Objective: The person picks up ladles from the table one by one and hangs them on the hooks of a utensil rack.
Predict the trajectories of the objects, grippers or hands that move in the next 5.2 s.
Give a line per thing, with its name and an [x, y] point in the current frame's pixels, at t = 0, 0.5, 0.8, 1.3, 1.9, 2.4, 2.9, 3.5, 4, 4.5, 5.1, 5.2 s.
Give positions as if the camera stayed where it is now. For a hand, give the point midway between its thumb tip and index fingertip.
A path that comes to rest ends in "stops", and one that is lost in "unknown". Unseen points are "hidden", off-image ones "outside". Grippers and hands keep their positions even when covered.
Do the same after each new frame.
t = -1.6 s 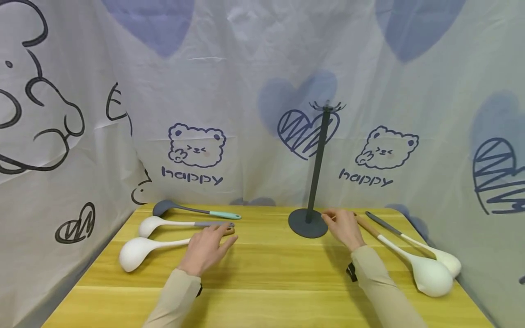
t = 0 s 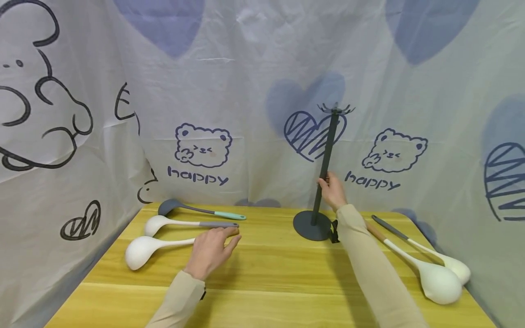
dark grey utensil rack: [322, 182] [320, 183] [318, 186] [308, 190] [301, 195] [297, 198] [294, 202] stops
left hand: [240, 230] [240, 226] [242, 222] [246, 219] [247, 222] [245, 222] [245, 223] [241, 227] [239, 228] [221, 232] [206, 238] [206, 240]
right hand: [315, 178] [312, 180] [309, 182] [300, 188] [293, 194] [289, 200] [286, 205] [293, 203] [293, 218] [290, 218] [310, 222] [312, 224]

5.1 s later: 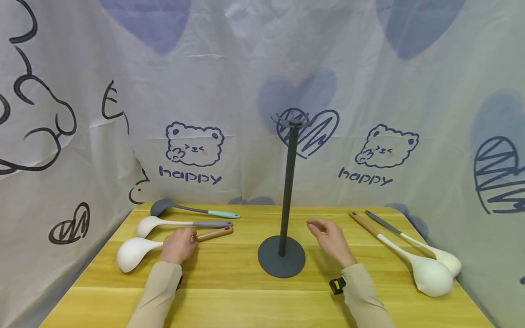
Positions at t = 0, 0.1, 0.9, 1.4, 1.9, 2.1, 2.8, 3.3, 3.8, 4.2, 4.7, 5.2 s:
white ladle with wooden handle: [171, 243] [171, 243] [171, 246] [174, 243] [178, 236] [181, 233] [192, 229] [200, 223] [208, 220] [210, 213] [222, 202] [228, 192]
left hand: [200, 238] [200, 239] [198, 240] [203, 238] [206, 228] [209, 223] [220, 216] [225, 207] [231, 202] [228, 195] [240, 186] [245, 176]
right hand: [303, 219] [306, 221] [316, 225] [314, 226] [312, 228] [312, 229] [309, 227] [305, 223] [302, 215] [300, 207] [298, 190] [303, 167]

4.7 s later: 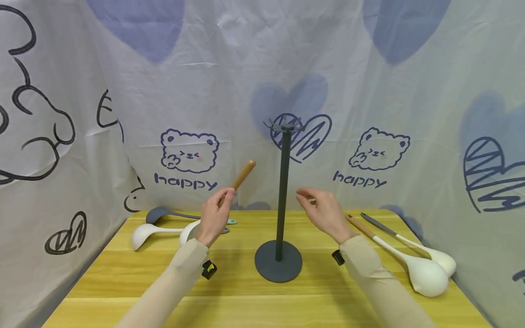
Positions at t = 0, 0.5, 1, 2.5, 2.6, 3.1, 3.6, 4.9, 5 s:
white ladle with wooden handle: [217, 207] [222, 196] [225, 187] [242, 170] [243, 171] [248, 169] [251, 170] [256, 171] [257, 171]
left hand: [235, 190] [240, 180] [241, 171] [251, 153] [253, 154] [257, 153] [259, 155] stops
right hand: [293, 193] [297, 170] [305, 133] [296, 124] stops

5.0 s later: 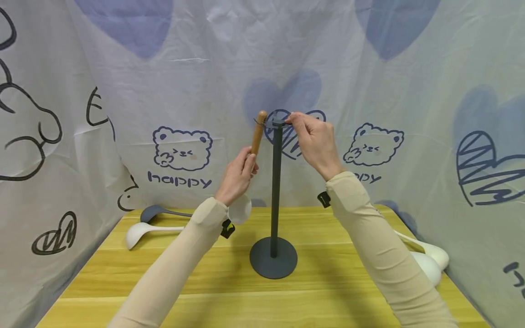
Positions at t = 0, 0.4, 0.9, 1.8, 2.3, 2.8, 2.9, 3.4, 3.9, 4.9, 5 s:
white ladle with wooden handle: [250, 169] [252, 171] [257, 171] [263, 171] stops
left hand: [256, 155] [258, 157] [261, 159] [265, 159] [264, 160] [261, 164] [259, 166] [250, 176] [246, 183] [240, 200] [239, 201]
right hand: [286, 121] [286, 121] [286, 121] [285, 128] [284, 124] [295, 124] [297, 128] [301, 160] [303, 177] [314, 200] [314, 203]

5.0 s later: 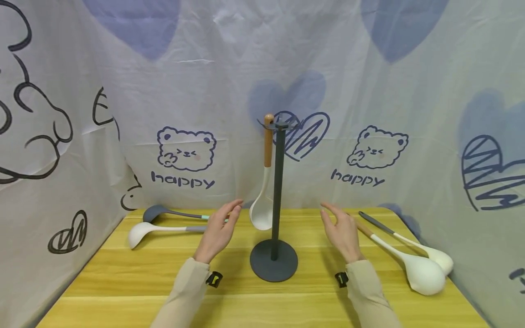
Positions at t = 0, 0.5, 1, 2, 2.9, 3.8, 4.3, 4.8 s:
white ladle with grey handle: [176, 229] [176, 229] [176, 229] [176, 229] [175, 233] [176, 233] [184, 222] [197, 214]
left hand: [241, 202] [234, 208] [222, 224] [196, 226] [193, 231] [195, 228] [203, 215] [214, 203]
right hand: [317, 204] [317, 208] [315, 216] [316, 216] [312, 222] [310, 224] [310, 225] [305, 222]

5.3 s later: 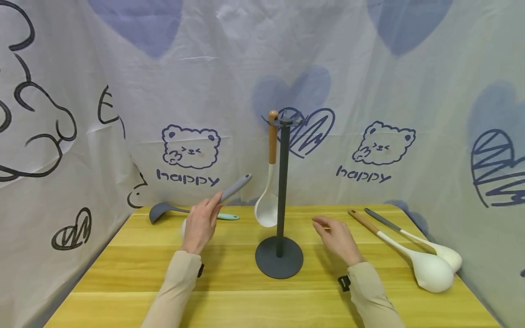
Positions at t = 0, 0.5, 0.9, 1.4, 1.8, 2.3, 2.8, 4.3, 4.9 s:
white ladle with grey handle: [210, 206] [218, 198] [221, 188] [227, 179] [234, 174] [238, 171] [243, 166] [248, 170] [250, 171]
left hand: [224, 197] [228, 188] [228, 180] [232, 167] [238, 162] [243, 158] [247, 152] [254, 157] [256, 159]
right hand: [308, 218] [303, 199] [298, 177] [301, 144] [300, 123] [293, 125] stops

